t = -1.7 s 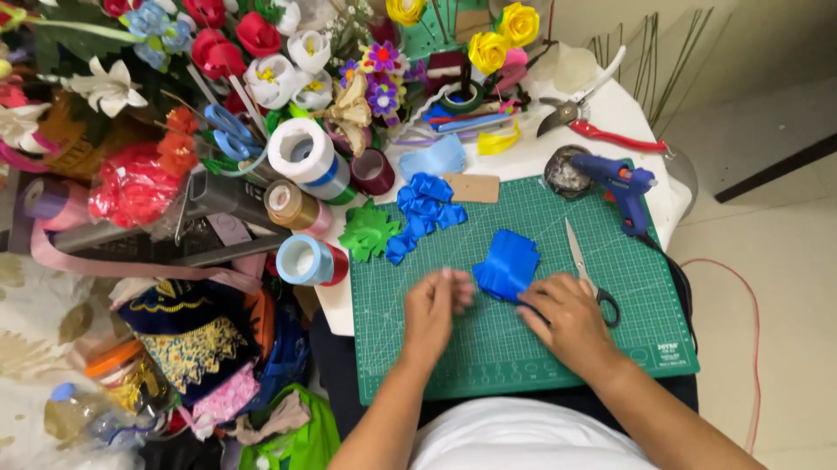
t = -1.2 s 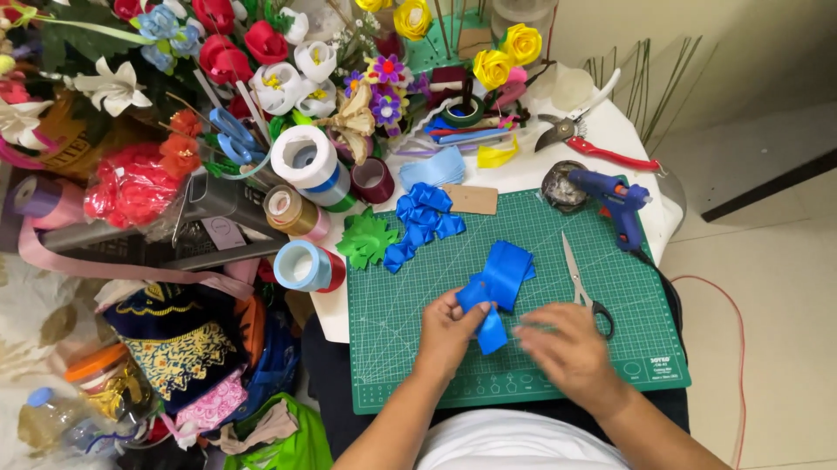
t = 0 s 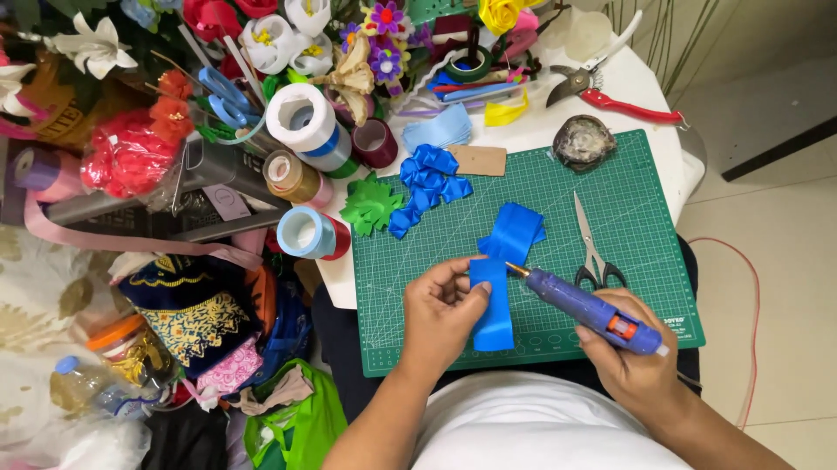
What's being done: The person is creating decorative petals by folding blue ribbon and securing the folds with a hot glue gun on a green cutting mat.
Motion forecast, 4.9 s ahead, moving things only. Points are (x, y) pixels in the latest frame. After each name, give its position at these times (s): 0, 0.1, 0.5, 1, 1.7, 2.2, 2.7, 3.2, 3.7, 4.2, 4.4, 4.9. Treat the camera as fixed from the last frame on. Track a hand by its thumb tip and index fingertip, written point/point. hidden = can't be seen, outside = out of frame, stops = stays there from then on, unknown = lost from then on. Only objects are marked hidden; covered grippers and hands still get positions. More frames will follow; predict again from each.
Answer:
blue hot glue gun: (591, 311) (593, 309) (597, 308) (598, 309) (599, 316) (578, 321) (576, 320) (574, 288) (621, 151) (624, 160) stops
blue ribbon strip: (492, 304) (493, 304) (497, 308) (499, 309) (477, 279) (460, 256) (461, 255) (456, 255) (492, 285) (523, 350) (522, 353) (518, 260)
left hand: (486, 285)/(486, 259) (487, 285)/(486, 260) (492, 288)/(491, 263) (493, 289)/(495, 268) (468, 263)/(465, 243) (450, 244)/(443, 225) (449, 242)/(443, 224) (444, 242)/(434, 225) (489, 275)/(473, 226) (526, 342)/(529, 245) (530, 351)/(535, 254) (514, 270)/(521, 265)
right hand: (581, 326)/(586, 306) (581, 323)/(589, 305) (584, 323)/(593, 306) (584, 324)/(592, 307) (586, 332)/(588, 319) (571, 340)/(574, 325) (569, 340)/(574, 327) (575, 315)/(590, 291) (605, 171)/(633, 138) (553, 315)/(537, 300) (547, 316)/(536, 318) (552, 266)/(552, 270)

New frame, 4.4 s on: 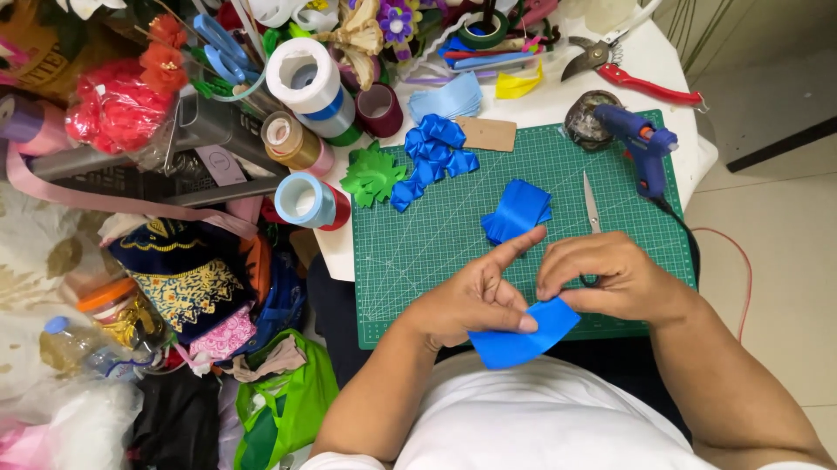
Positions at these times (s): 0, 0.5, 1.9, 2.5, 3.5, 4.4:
blue ribbon strip: (526, 333) (525, 239) (523, 253) (517, 254) (514, 265) (506, 264)
left hand: (532, 332)/(542, 235) (519, 250)/(526, 246) (527, 267)/(523, 238) (526, 258)/(497, 214) (507, 258)/(501, 219) (513, 258)/(488, 219)
right hand: (553, 298)/(542, 299) (560, 247)/(560, 251) (542, 254)/(551, 241) (531, 260)/(535, 252) (545, 257)/(535, 258) (534, 266)/(519, 262)

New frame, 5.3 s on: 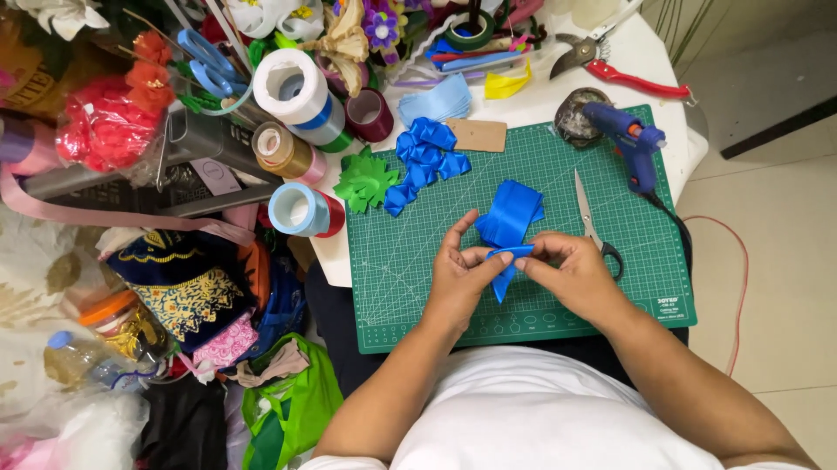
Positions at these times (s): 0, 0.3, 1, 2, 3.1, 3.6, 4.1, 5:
blue hot glue gun: (628, 138) (628, 138) (624, 139) (538, 261) (544, 264) (553, 255) (553, 251) (574, 205)
blue ribbon strip: (506, 266) (475, 247) (455, 228) (456, 213) (461, 214) stops
left hand: (508, 256)/(474, 217) (473, 237)/(443, 212) (458, 238)/(433, 194) (456, 221)/(413, 180) (464, 226)/(414, 181) (462, 227)/(415, 184) (473, 230)/(427, 183) (467, 229)/(427, 184)
right hand: (518, 265)/(522, 268) (610, 220)/(597, 226) (612, 158)/(629, 157) (533, 287)/(542, 271) (533, 277)/(544, 274) (540, 266)/(549, 265) (537, 262)/(549, 259) (567, 222)/(581, 217)

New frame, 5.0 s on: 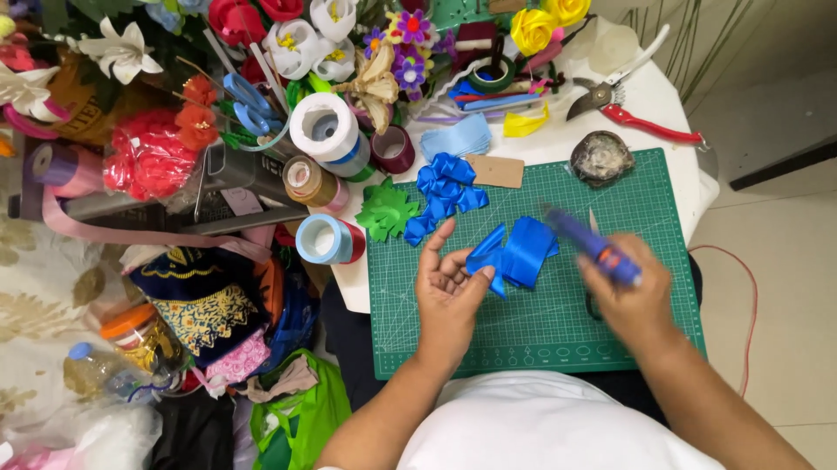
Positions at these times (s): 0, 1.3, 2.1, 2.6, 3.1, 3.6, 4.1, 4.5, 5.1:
blue hot glue gun: (591, 247) (645, 183) stops
blue ribbon strip: (488, 257) (511, 265) (511, 266) (506, 270) (513, 271) (513, 292) (511, 296) (509, 297) (502, 296)
left hand: (490, 270)/(452, 224) (507, 277)/(451, 228) (512, 283)/(458, 223) (502, 290)/(454, 223) (509, 303)/(470, 233) (512, 284)/(491, 234) (506, 283)/(484, 234) (503, 281)/(482, 235) (509, 298)/(462, 220)
right hand: (584, 262)/(598, 258) (523, 288)/(522, 282) (514, 283)/(524, 279) (525, 273)/(515, 278) (534, 262)/(535, 236) (527, 274)/(529, 245) (531, 280)/(523, 277) (536, 285)/(518, 281) (517, 289)/(513, 281)

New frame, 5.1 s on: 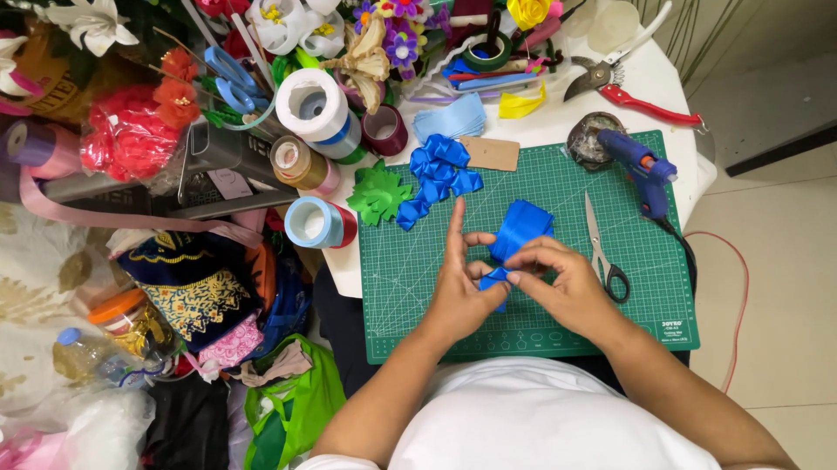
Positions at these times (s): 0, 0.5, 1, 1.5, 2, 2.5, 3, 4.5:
blue ribbon strip: (496, 282) (480, 277) (459, 159) (455, 157) (455, 157) (455, 157) (455, 157) hidden
blue ribbon strip: hidden hidden (524, 233) (524, 233) (524, 233) (516, 229) (532, 230) (416, 204)
stack of blue ribbon pieces: (523, 228) (523, 228) (523, 228) (523, 228) (523, 228) (527, 234) (547, 238) (556, 258)
left hand: (502, 285)/(456, 205) (483, 285)/(456, 197) (461, 266)/(388, 213) (507, 269)/(489, 231) (541, 245)/(523, 208) (534, 251)/(517, 213) (548, 242)/(545, 210) (419, 204)/(437, 202)
right hand: (511, 275)/(507, 267) (499, 276)/(495, 267) (475, 161)/(474, 158) (533, 160)/(532, 156) (622, 267)/(611, 277) (550, 216)/(555, 213) (573, 237)/(565, 223) (527, 199)/(514, 193)

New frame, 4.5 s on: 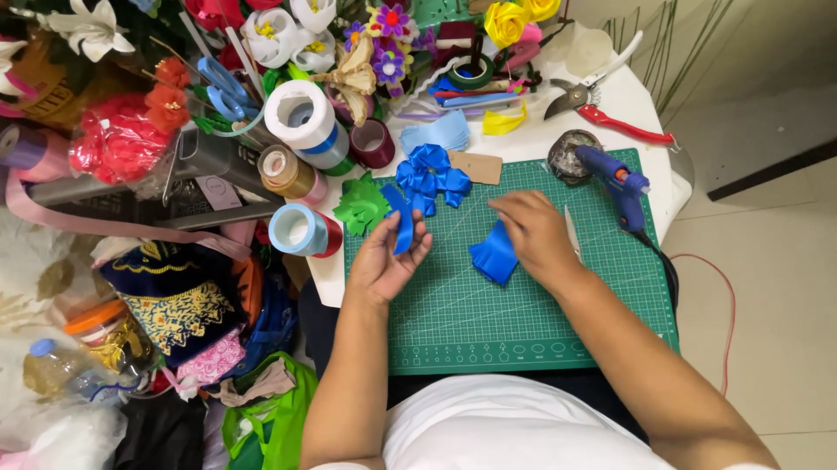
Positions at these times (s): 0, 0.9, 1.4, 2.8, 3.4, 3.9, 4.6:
blue hot glue gun: (616, 180) (616, 180) (616, 180) (592, 303) (595, 305) (596, 304) (607, 318)
blue ribbon strip: (400, 218) (313, 329) (455, 259) (476, 284) (478, 288) (479, 289) (460, 265)
left hand: (398, 214)/(416, 213) (311, 324)/(288, 291) (452, 263)/(449, 259) (486, 304)/(481, 263) (490, 308)/(483, 266) (492, 309)/(484, 267) (470, 288)/(450, 238)
right hand: (503, 210)/(490, 205) (480, 201)/(457, 200) (614, 241)/(628, 240) (578, 316)/(582, 291) (578, 319)/(582, 299) (577, 319)/(582, 299) (590, 331)/(587, 310)

